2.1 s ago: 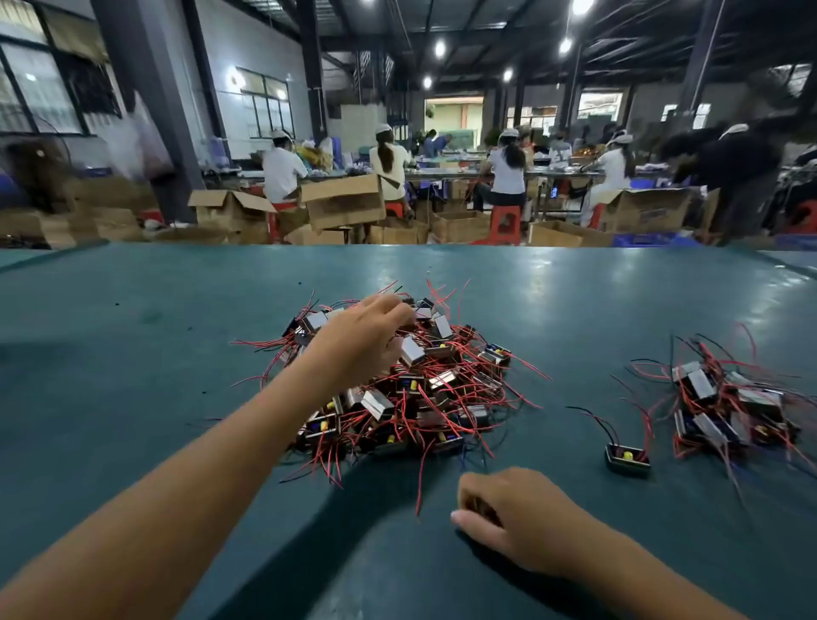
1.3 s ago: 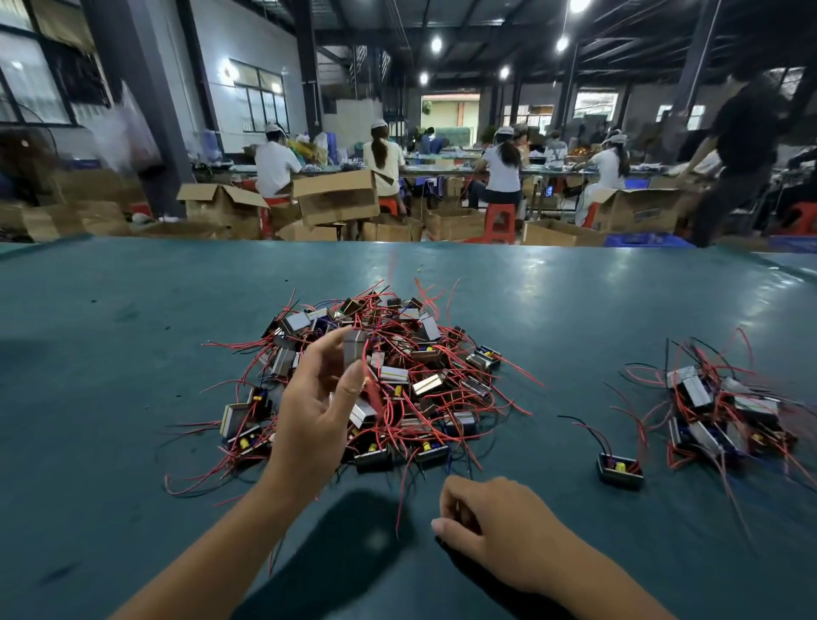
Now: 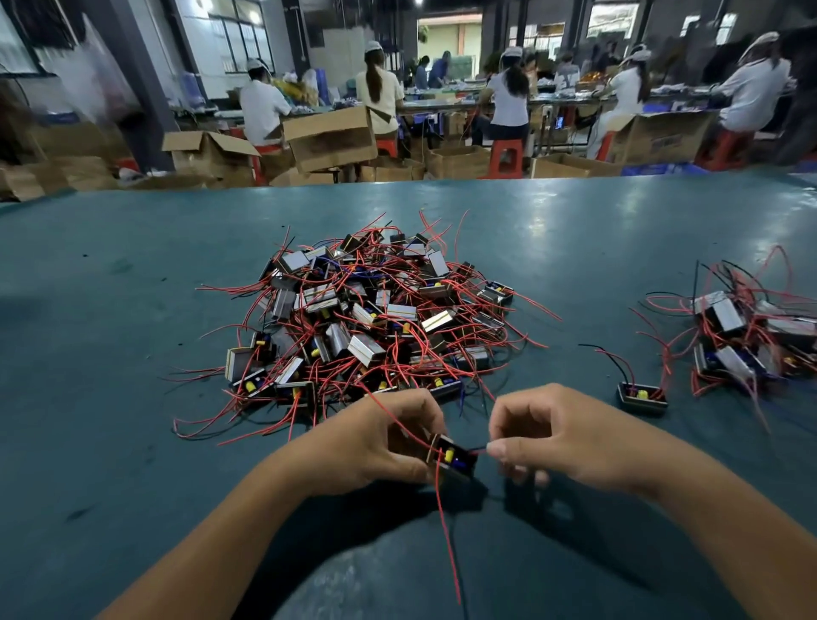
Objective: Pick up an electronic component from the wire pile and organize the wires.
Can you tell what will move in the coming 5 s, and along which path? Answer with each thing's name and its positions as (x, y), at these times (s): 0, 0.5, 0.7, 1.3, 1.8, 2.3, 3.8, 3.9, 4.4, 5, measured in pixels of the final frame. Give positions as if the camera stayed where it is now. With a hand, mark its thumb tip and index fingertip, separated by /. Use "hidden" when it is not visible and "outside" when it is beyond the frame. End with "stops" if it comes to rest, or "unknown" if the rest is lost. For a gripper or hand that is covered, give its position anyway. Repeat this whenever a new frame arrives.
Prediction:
small black electronic module with red and black wires: (456, 458) (447, 495) (442, 466) (421, 474) stops
small black electronic module with red and black wires: (365, 349) (359, 341) (356, 338) (349, 329) (285, 288) (370, 338) (470, 378) (474, 377) (480, 374) (518, 406)
left hand: (441, 474)/(442, 439) (375, 362)/(378, 362) (357, 368)/(372, 329) (367, 346)/(342, 320) (324, 291)/(298, 275) (361, 314)/(385, 322) (450, 367)/(439, 380) (446, 376)/(438, 379) (421, 383)/(424, 376) (411, 384)/(416, 388)
right hand: (486, 446)/(500, 454) (477, 457)/(480, 471) (474, 432)/(475, 449) (453, 443)/(466, 469) (474, 404)/(489, 433) (480, 383)/(484, 399) (479, 400)/(489, 369) (484, 395)/(491, 367) (491, 391)/(496, 366) (529, 423)/(533, 400)

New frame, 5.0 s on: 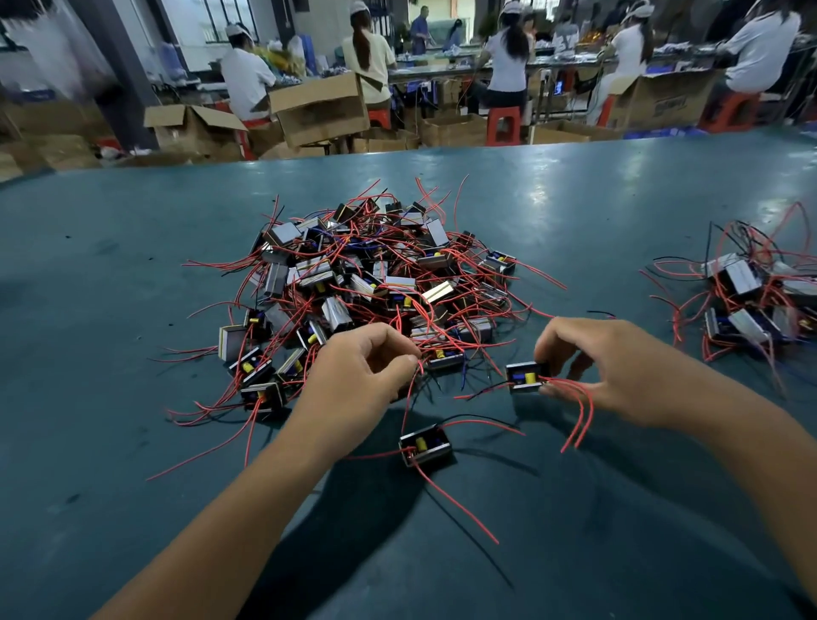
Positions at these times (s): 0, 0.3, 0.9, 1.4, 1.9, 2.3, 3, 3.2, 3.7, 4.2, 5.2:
small black electronic module with red and black wires: (425, 446) (422, 451) (416, 462) (414, 461) (413, 462) (415, 464) (418, 467) (417, 466) (421, 460) stops
small black electronic module with red and black wires: (525, 376) (535, 390) (517, 397) (517, 393) (516, 388) (516, 385) (517, 388) (515, 396) (507, 415) (508, 418) (539, 395)
left hand: (413, 357)/(418, 361) (454, 440)/(443, 426) (433, 436)/(428, 438) (437, 419)/(427, 436) (429, 416)/(427, 424) (440, 422)/(439, 420) (436, 445)/(436, 438) (435, 442)/(433, 437) (477, 395)/(469, 381) (475, 385)/(464, 391) (444, 402)/(436, 397)
right hand: (536, 393)/(541, 369) (554, 409)/(545, 377) (505, 383)/(507, 390) (500, 380)/(501, 389) (467, 428)/(493, 424) (455, 457)/(465, 461) (501, 378)/(510, 383) (497, 383)/(509, 393) (491, 390)/(487, 400) (486, 394)/(489, 406) (515, 371)/(525, 375)

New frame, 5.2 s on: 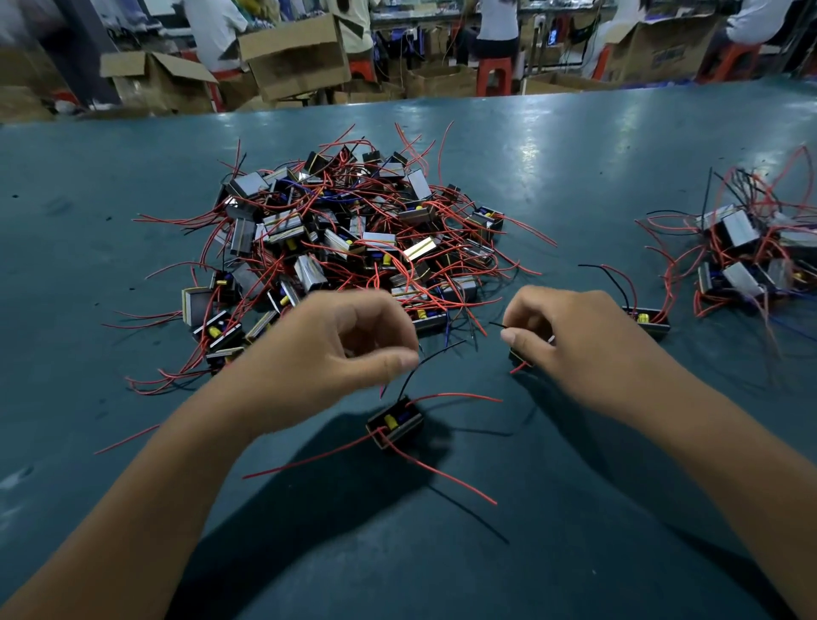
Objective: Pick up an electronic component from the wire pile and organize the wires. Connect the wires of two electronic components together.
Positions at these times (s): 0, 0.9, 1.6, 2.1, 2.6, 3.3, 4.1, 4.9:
small black electronic module with red and black wires: (394, 422) (392, 419) (384, 397) (391, 385) (397, 376) hidden hidden hidden
left hand: (422, 362)/(413, 358) (389, 455)/(388, 417) (411, 337)/(406, 334) (467, 399)/(463, 364) (454, 372)/(438, 375) (451, 364)/(438, 371) (460, 356)/(452, 362) (444, 346)/(452, 348)
right hand: (500, 330)/(510, 333) (405, 452)/(409, 435) (416, 405)/(415, 392) (525, 321)/(531, 337) (480, 381)/(478, 365) (478, 362)/(487, 367) (483, 359)/(487, 369) (488, 364)/(490, 358)

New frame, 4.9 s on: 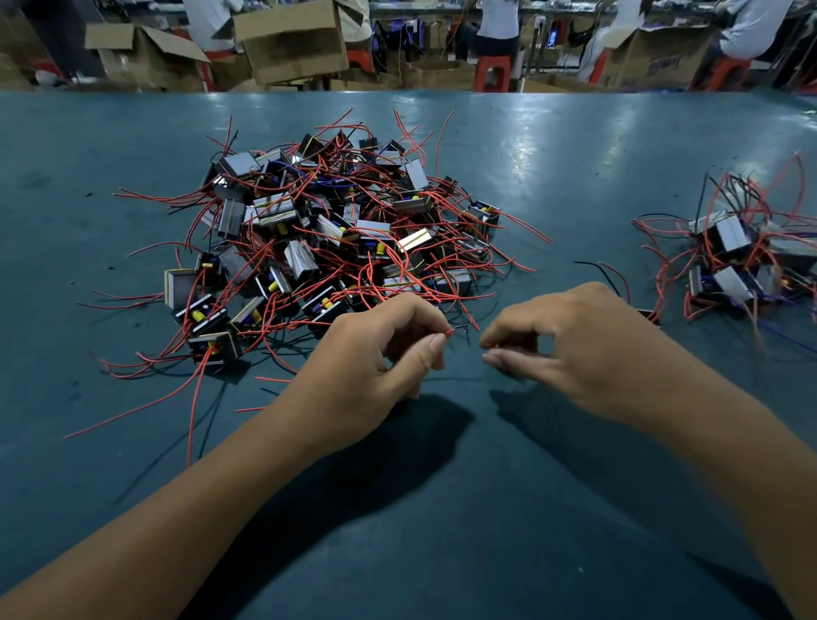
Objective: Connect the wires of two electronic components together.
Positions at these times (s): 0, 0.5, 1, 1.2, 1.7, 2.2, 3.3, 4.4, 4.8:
small black electronic module with red and black wires: hidden (467, 375) (471, 368) (471, 368) (467, 371) (462, 371) (454, 388) stops
left hand: (438, 337)/(446, 340) (442, 331)/(439, 338) (441, 331)/(435, 338) (439, 330)/(436, 339) (439, 330)/(433, 339) (441, 329)/(437, 340) (443, 325)/(427, 345) (416, 339)/(425, 329) (414, 344)/(418, 332)
right hand: (482, 358)/(484, 352) (453, 335)/(447, 342) (456, 324)/(454, 326) (454, 322)/(451, 328) (449, 328)/(450, 331) (447, 324)/(447, 326) (438, 344)/(439, 349) (437, 344)/(440, 348) (434, 351)/(434, 353)

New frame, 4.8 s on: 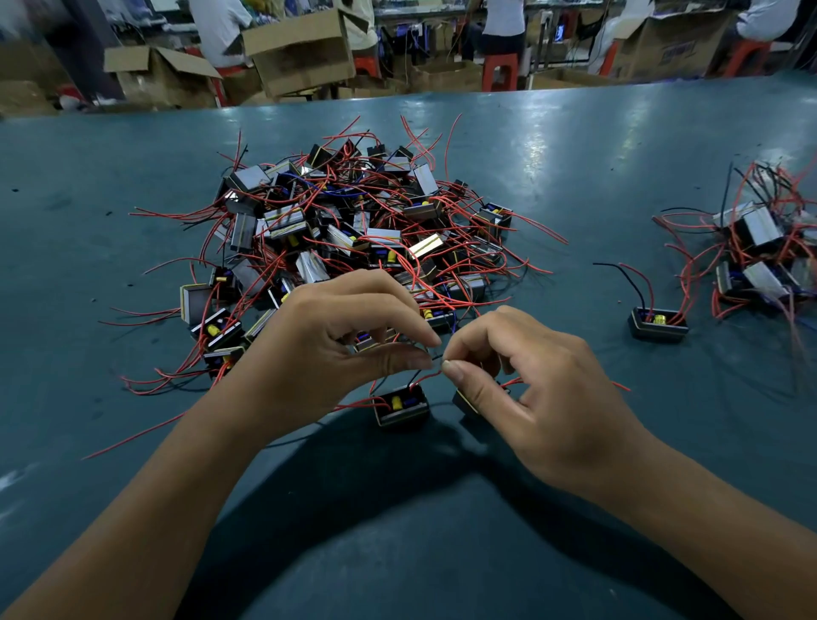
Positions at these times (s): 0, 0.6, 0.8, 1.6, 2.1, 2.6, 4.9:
small black electronic module with red and black wires: (401, 407) (402, 405) (402, 406) (404, 402) (403, 403) (405, 406) (418, 418)
small black electronic module with red and black wires: (468, 403) (469, 399) (488, 394) (476, 404) (475, 403) stops
left hand: (428, 356)/(431, 343) (437, 366)/(428, 359) (439, 373)/(427, 376) (438, 356)/(431, 384) (426, 341)/(432, 354) (431, 353)/(434, 348) (445, 339)/(448, 326)
right hand: (449, 362)/(449, 364) (449, 362)/(451, 364) (447, 364)/(455, 366) (449, 364)/(454, 364) (453, 360)/(456, 364) (455, 366)/(455, 369) (462, 346)/(459, 354)

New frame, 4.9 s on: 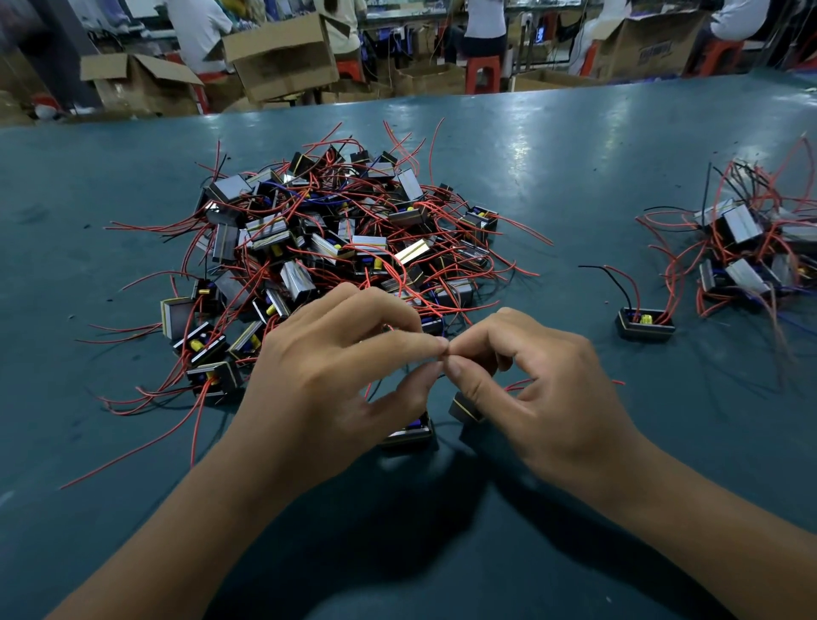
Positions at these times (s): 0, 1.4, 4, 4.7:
small black electronic module with red and black wires: (407, 431) (409, 414) (418, 413) (416, 413)
small black electronic module with red and black wires: (467, 408) (475, 414) (482, 407) (485, 409)
left hand: (432, 350)/(434, 336) (433, 352)/(424, 385) (433, 352)/(452, 331) (435, 365)/(434, 363)
right hand: (450, 356)/(447, 364) (441, 358)/(449, 372) (462, 346)/(462, 352) (462, 360)/(462, 357)

